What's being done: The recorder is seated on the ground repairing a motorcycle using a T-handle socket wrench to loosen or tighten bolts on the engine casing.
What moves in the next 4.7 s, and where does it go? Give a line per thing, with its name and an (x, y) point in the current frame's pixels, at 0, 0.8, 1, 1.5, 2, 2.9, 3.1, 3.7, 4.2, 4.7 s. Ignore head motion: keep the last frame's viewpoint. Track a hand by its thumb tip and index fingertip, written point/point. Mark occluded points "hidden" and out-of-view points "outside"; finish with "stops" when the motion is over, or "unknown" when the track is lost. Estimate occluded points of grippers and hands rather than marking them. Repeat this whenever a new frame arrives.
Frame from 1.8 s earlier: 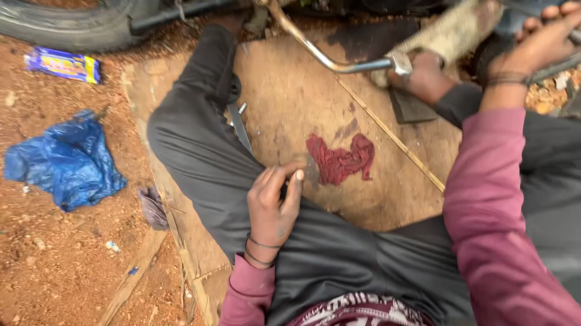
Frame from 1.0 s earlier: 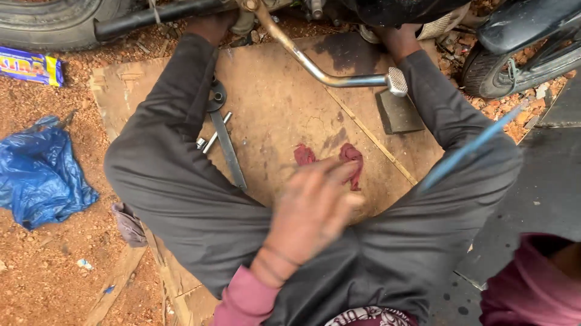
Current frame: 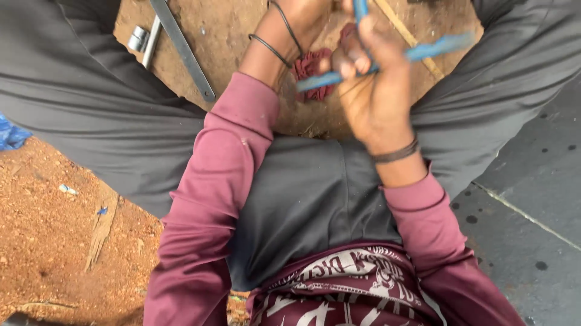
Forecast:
blue T-handle socket wrench: (360, 9) outside outside outside outside outside outside outside outside outside
left hand: outside outside outside outside (346, 11)/(313, 3) (328, 11)/(325, 82) (326, 15)/(324, 77) (321, 6)/(318, 69) (319, 3)/(318, 64) (298, 17)/(312, 24)
right hand: (369, 22)/(347, 8) (359, 9)/outside (364, 5)/outside (351, 5)/outside outside (416, 3)/(406, 41) outside/(399, 25) outside outside/(409, 20) (272, 72)/(275, 74)

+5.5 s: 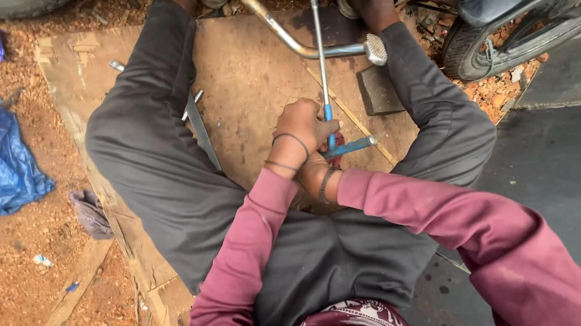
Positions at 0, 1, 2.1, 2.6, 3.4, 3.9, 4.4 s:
blue T-handle socket wrench: (327, 103) (316, 122) hidden hidden (327, 149) (329, 131) (325, 121)
left hand: (338, 127)/(322, 127) (322, 122)/(320, 108) outside outside outside (349, 71)/(343, 49) (329, 66)/(325, 44)
right hand: (307, 184)/(299, 177) (317, 148)/(313, 140) unknown

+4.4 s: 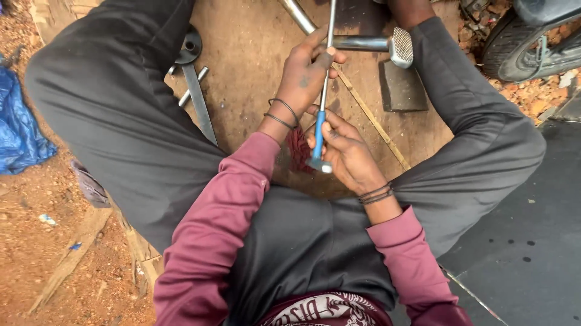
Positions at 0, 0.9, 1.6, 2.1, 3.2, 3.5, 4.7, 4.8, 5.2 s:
blue T-handle socket wrench: (322, 109) (319, 104) (311, 98) (333, 94) (331, 94) (330, 96) (322, 97) (326, 95) (330, 96)
left hand: (332, 49)/(330, 23) (330, 77)/(326, 30) (322, 76)/(320, 54) (332, 65)/(334, 37) (336, 68)/(332, 42) (330, 61)/(328, 32) (332, 54)/(325, 32) (334, 57)/(321, 22) (325, 51)/(326, 25)
right hand: (325, 123)/(308, 110) (316, 121)/(306, 113) (313, 114)/(310, 109) (341, 112)/(324, 105) (338, 100)/(320, 95) (338, 107)/(319, 101) (328, 113)/(313, 97) (330, 111)/(315, 94) (337, 106)/(314, 103)

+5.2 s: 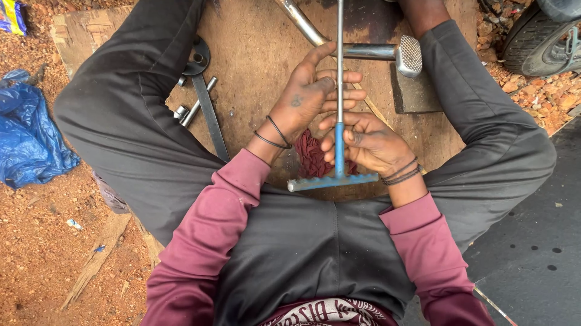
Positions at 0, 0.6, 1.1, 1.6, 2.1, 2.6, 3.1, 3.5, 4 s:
blue T-handle socket wrench: (340, 120) (340, 122) (334, 125) (345, 121) (338, 123) (324, 122) (338, 120) (330, 119) (335, 124)
left hand: (333, 77)/(335, 48) (341, 81)/(336, 49) (337, 82)/(336, 52) (346, 83)/(336, 48) (342, 83)/(336, 52) (340, 70)/(336, 54) (337, 70)/(330, 42) (341, 72)/(335, 36) (340, 72)/(332, 36)
right hand: (347, 132)/(324, 128) (349, 128)/(326, 125) (343, 124)/(318, 123) (354, 126)/(331, 117) (347, 131)/(327, 121) (350, 120)/(326, 122) (346, 132)/(329, 122) (351, 117)/(319, 119) (343, 129)/(312, 118)

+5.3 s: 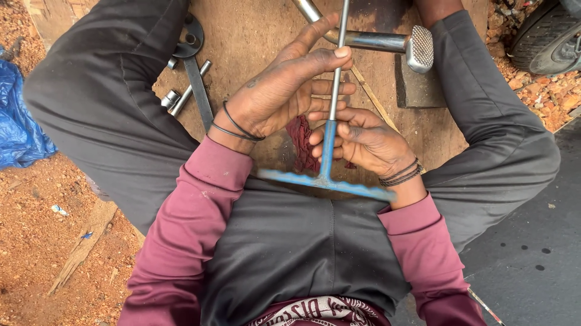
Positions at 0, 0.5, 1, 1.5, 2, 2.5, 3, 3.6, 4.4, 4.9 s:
blue T-handle socket wrench: (331, 119) (333, 120) (328, 120) (338, 145) (392, 188) (404, 137) (399, 118) (390, 115) (397, 117) (395, 108)
left hand: (337, 57)/(336, 20) (336, 57)/(338, 23) (342, 60)/(339, 24) (357, 114)/(361, 82) (377, 143)/(368, 105) (399, 95)/(402, 64) (398, 80)/(401, 46) (389, 150)/(378, 118) (385, 143)/(380, 133) (398, 145)/(375, 167)
right hand: (344, 124)/(313, 120) (342, 133)/(320, 120) (334, 153)/(326, 124) (330, 227)/(343, 155) (392, 224)/(415, 200) (404, 171)/(400, 150) (412, 145)/(393, 123) (397, 141)/(382, 125) (413, 147)/(397, 132) (466, 139)/(457, 168)

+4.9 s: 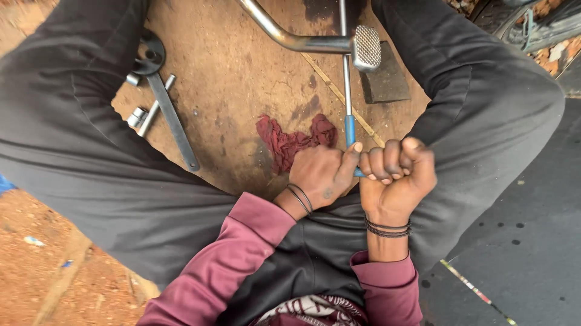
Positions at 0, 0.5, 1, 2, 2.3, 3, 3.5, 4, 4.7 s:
blue T-handle socket wrench: (350, 115) (331, 132) (341, 126) (348, 120) (334, 119) stops
left hand: (357, 149)/(340, 171) (325, 116)/(338, 138) (347, 137)/(337, 128) (347, 115)/(353, 91) (342, 104)/(341, 83) (337, 94)/(334, 67) (330, 78)/(339, 60) (337, 85)/(343, 63) (341, 82)/(335, 62)
right hand: (413, 140)/(409, 168) (269, 180)/(281, 185) (322, 164)/(314, 155) (359, 140)/(338, 133) (342, 144)/(335, 134) (338, 134)/(325, 126) (340, 132)/(317, 119) (340, 126)/(320, 111) (339, 116)/(316, 104)

